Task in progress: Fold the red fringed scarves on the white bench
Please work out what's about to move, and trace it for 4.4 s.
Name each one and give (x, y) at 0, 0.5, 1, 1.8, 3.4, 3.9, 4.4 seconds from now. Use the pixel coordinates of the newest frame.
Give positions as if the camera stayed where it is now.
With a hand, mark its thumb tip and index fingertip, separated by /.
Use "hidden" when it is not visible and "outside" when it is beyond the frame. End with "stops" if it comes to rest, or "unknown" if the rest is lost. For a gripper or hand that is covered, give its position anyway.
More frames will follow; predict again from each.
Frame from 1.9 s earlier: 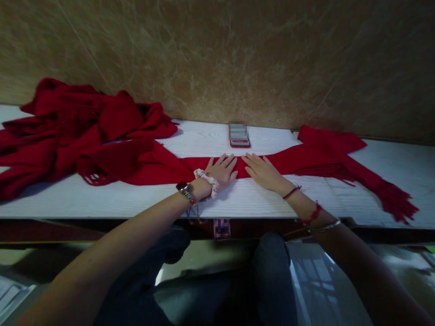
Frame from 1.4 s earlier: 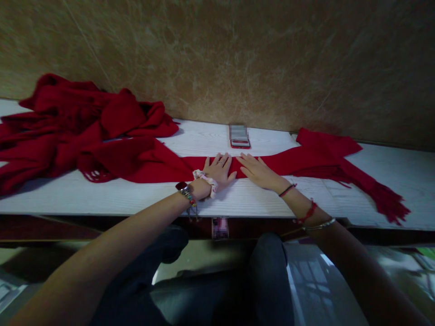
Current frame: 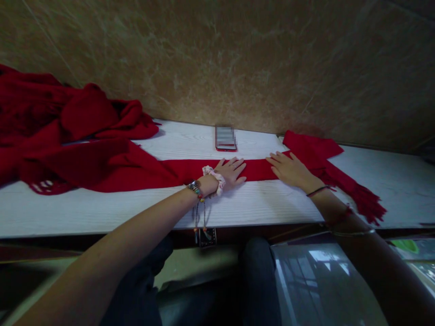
left hand: (246, 179)/(245, 166) (245, 178)/(245, 165) (245, 178)/(245, 165) (243, 178)/(244, 167) (213, 173)/(216, 164) unknown
right hand: (272, 167)/(265, 159) (308, 153)/(304, 141) (307, 159)/(307, 155) (306, 151)/(309, 143) (230, 185)/(224, 174) (228, 178)/(224, 178) (228, 179)/(214, 175)

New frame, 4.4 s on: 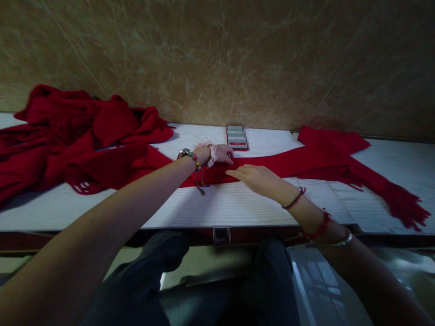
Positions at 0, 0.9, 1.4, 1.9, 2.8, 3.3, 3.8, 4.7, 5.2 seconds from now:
red fringed scarf: (224, 173) (227, 170) (241, 148) (292, 164) (266, 157) (265, 158) (261, 158) (206, 164) (202, 164)
left hand: (236, 160)/(234, 159) (232, 162)/(231, 161) (250, 134)/(245, 136) (334, 136)/(328, 125) (299, 169)/(308, 157) (311, 173)/(313, 152) (302, 172)/(305, 156) (250, 176)/(253, 157) (249, 175)/(257, 156)
right hand: (240, 178)/(227, 174) (239, 173)/(236, 174) (260, 146)/(256, 149) (350, 143)/(342, 136) (348, 162)/(341, 148) unknown

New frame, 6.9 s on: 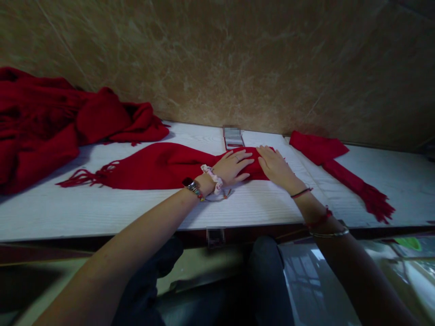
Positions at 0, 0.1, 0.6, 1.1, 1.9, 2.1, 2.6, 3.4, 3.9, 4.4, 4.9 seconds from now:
red fringed scarf: (197, 165) (198, 164) (218, 161) (230, 167) (222, 168) (219, 167) (221, 171) (216, 169) (221, 170) stops
left hand: (248, 175)/(253, 161) (248, 174)/(253, 161) (245, 174)/(252, 159) (202, 161)/(202, 147) (174, 146)/(177, 139) (180, 158)/(185, 145) (147, 151)/(151, 148) (144, 176)/(156, 162) (122, 172)/(143, 160) (138, 173)/(171, 165) (141, 187)/(173, 169)
right hand: (259, 158)/(254, 148) (260, 159)/(255, 149) (279, 157)/(273, 147) (233, 156)/(226, 150) (225, 163)/(212, 147) (225, 166)/(214, 146) (228, 166)/(223, 159) (220, 178)/(210, 173) stops

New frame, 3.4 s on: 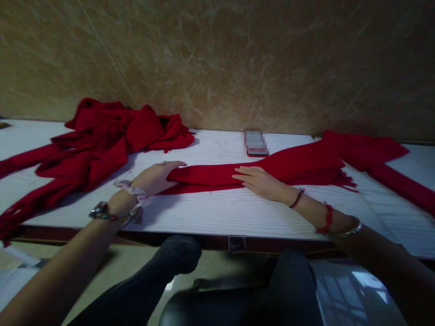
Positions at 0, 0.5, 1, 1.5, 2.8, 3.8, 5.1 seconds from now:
left hand: (175, 179)/(184, 167) (158, 176)/(174, 164) (169, 177)/(197, 169) (172, 189)/(198, 173) (216, 184)/(218, 171) (162, 175)/(162, 161) (201, 185)/(202, 170)
right hand: (242, 183)/(232, 178) (244, 183)/(233, 178) (245, 180)/(234, 175) (245, 183)/(232, 178) (238, 188)/(226, 180) (230, 178)/(228, 165) (258, 172)/(252, 164)

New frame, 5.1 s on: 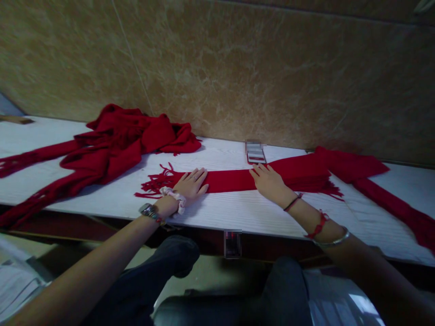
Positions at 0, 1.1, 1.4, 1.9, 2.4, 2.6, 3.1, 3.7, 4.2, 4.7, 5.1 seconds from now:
left hand: (206, 186)/(207, 173) (224, 183)/(224, 172) (235, 186)/(235, 175) (217, 179)/(215, 168) (176, 182)/(181, 179) (156, 178)/(159, 174) (165, 184)/(170, 182) (165, 177)/(166, 174) (165, 176)/(166, 172) (179, 178)/(182, 171) (193, 180)/(196, 170)
right hand: (257, 177)/(252, 170) (310, 162)/(308, 153) (281, 168)/(276, 160) (260, 168)/(256, 160) (224, 184)/(218, 176) stops

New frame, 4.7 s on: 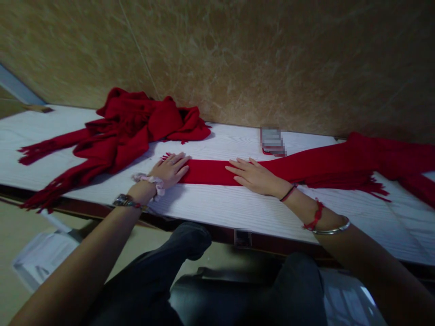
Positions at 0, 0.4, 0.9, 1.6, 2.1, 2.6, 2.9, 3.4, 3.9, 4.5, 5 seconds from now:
left hand: (186, 168)/(189, 160) (201, 171)/(204, 160) (186, 175)/(191, 172) (179, 175)/(186, 171) (182, 176)/(188, 173) (188, 170)/(194, 160) (171, 168)/(171, 159) (196, 173)/(201, 162) (208, 175)/(212, 162) (212, 173)/(214, 159) (200, 168)/(203, 158)
right hand: (234, 180)/(225, 169) (231, 183)/(222, 171) (218, 186)/(207, 172) (215, 191)/(204, 179) stops

